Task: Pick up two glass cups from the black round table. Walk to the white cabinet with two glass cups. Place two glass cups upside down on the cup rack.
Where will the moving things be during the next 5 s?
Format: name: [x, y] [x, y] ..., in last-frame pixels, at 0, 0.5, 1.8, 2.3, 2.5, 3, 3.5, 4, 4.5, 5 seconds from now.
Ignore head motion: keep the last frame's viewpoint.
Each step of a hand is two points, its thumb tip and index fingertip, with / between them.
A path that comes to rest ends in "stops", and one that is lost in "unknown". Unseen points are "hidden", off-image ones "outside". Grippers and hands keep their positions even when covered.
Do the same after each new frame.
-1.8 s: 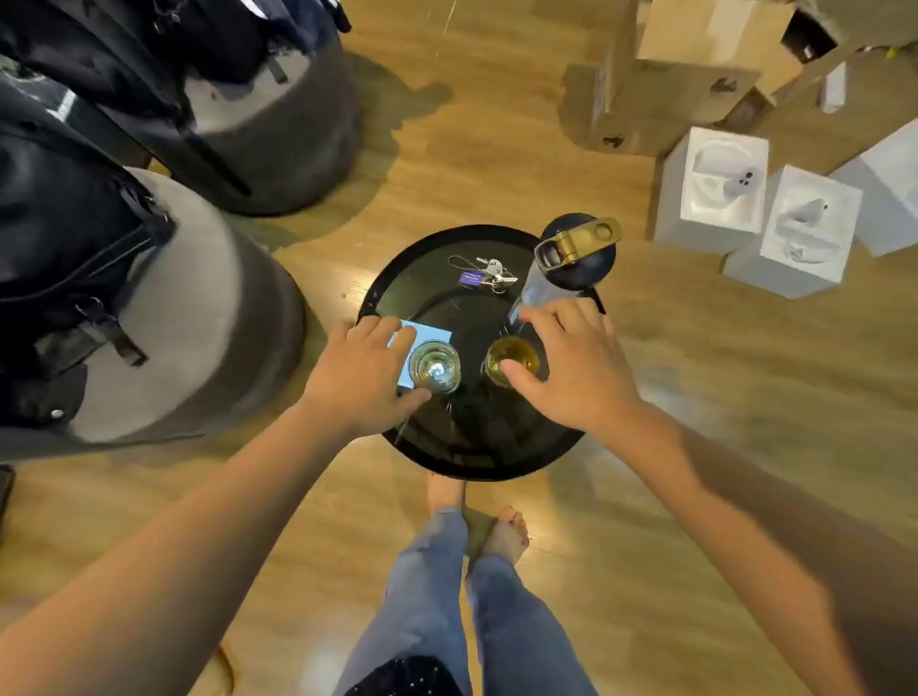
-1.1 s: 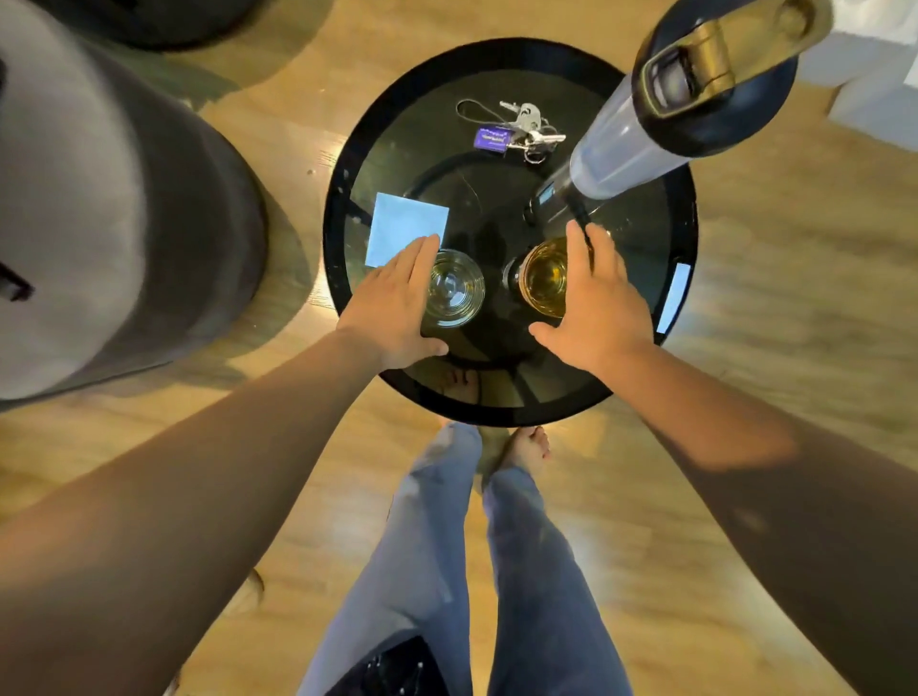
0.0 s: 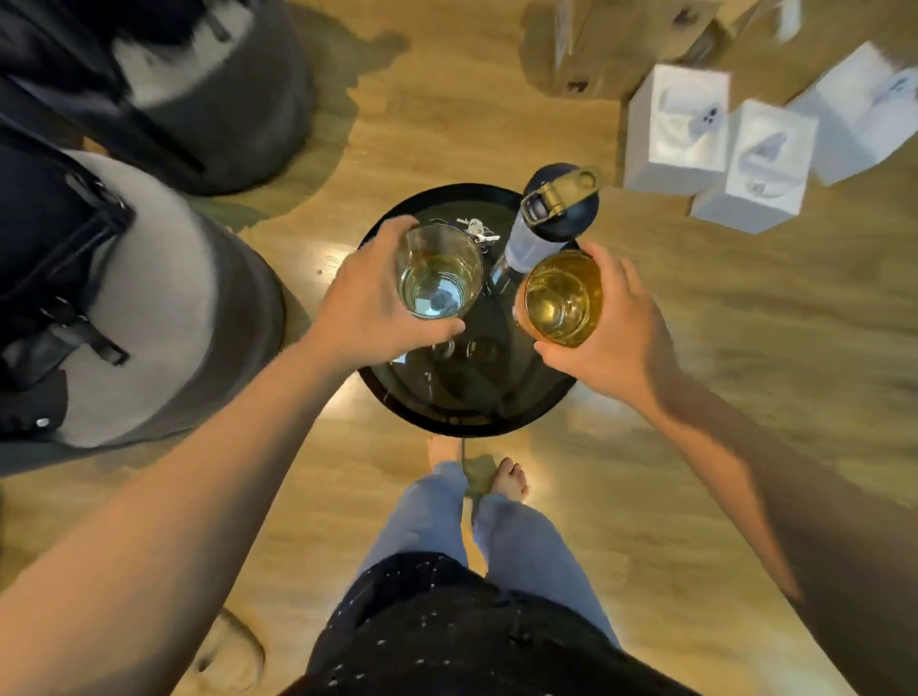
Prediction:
pale tinted glass cup: [439, 273] [824, 256] outside outside outside outside outside outside outside outside
amber glass cup with brown sleeve: [559, 299] outside hidden outside hidden outside outside outside outside outside
left hand: [466, 325]/[420, 226] [862, 411]/[836, 135] outside outside outside outside outside outside outside outside
right hand: [534, 346]/[584, 245] [911, 463]/outside unknown

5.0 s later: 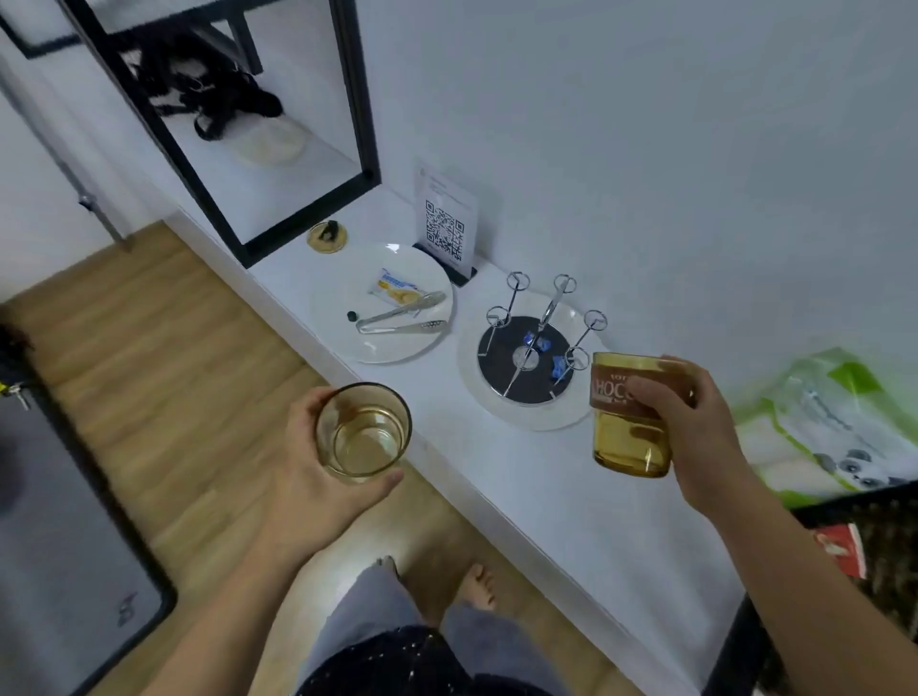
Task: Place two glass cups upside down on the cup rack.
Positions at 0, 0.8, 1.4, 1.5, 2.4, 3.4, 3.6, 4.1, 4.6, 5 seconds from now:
pale tinted glass cup: [363, 432] [410, 372] [413, 376] [413, 375] [418, 368] [428, 339] [433, 311] [445, 288] [469, 267] [477, 264]
amber glass cup with brown sleeve: [635, 413] [597, 378] [573, 365] [572, 367] [564, 375] stops
left hand: [401, 480]/[348, 393] [423, 400]/[418, 335] [421, 399]/[415, 338] [422, 398]/[418, 337] [426, 396]/[432, 327] [437, 348]/[426, 300] [431, 282]/[425, 270] [453, 225]/[469, 268] [470, 286]/[464, 234] [476, 271]/[486, 220]
right hand: [629, 386]/[650, 356] [600, 336]/[584, 378] [572, 352]/[548, 381] [570, 353]/[548, 384] [564, 354]/[540, 394] [466, 400]/[468, 418] [459, 324]/[478, 331] [447, 270]/[460, 296] [470, 264]/[460, 270] [479, 264]/[442, 286]

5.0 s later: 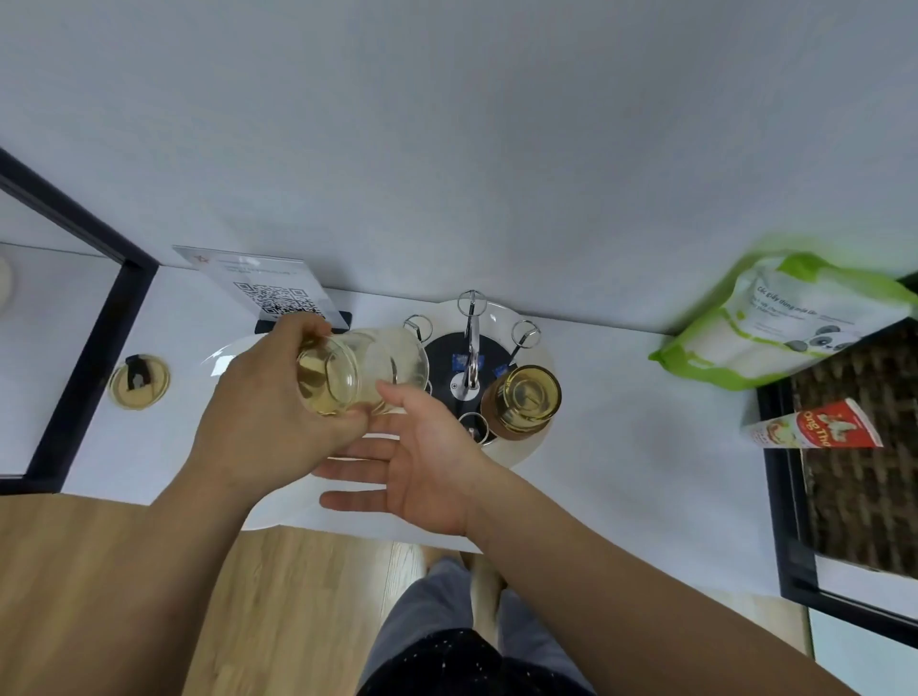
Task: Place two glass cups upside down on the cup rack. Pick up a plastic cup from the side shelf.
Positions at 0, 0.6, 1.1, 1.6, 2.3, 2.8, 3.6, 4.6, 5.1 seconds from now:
pale tinted glass cup: [359, 372] [411, 391] [421, 391] [421, 395] [406, 385] stops
left hand: [369, 408]/[337, 333] [419, 423]/[417, 352] [435, 417]/[428, 356] [442, 422]/[423, 342] [720, 376]/[711, 316] unknown
right hand: [366, 393]/[335, 433] [421, 408]/[375, 435] [426, 406]/[394, 421] [434, 403]/[397, 426] [749, 394]/[726, 392] unknown

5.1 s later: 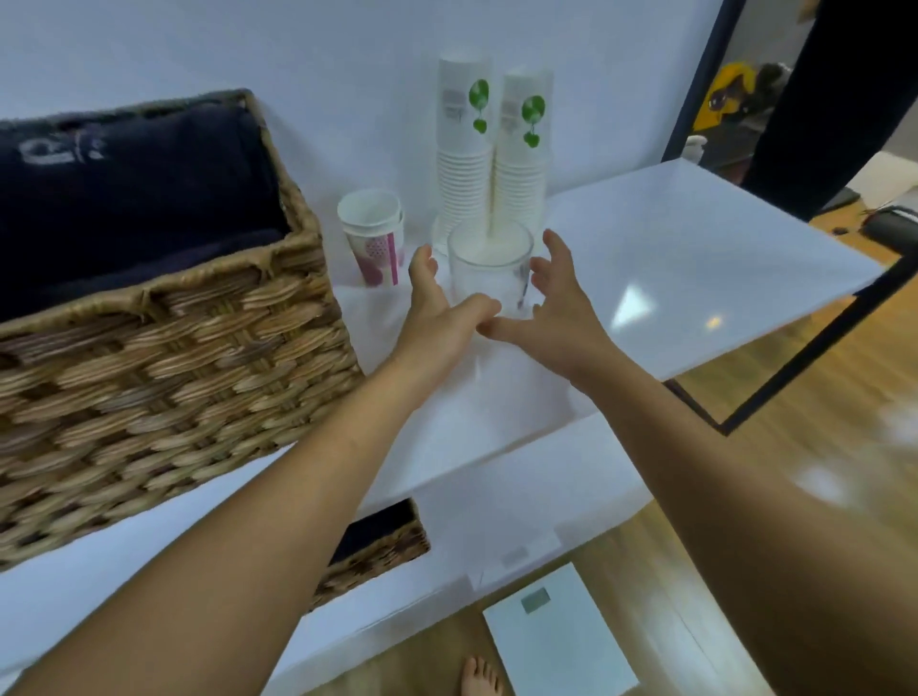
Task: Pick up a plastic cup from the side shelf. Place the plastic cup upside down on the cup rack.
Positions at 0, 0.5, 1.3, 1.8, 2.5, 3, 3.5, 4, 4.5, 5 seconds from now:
clear plastic cup with printed face: [489, 273] [486, 269] [151, 635] hidden hidden hidden outside outside outside outside
left hand: [496, 298]/[430, 241] [523, 286]/[458, 256] outside/[111, 590] unknown
right hand: [474, 324]/[541, 235] [485, 308]/[502, 249] outside/[114, 610] unknown

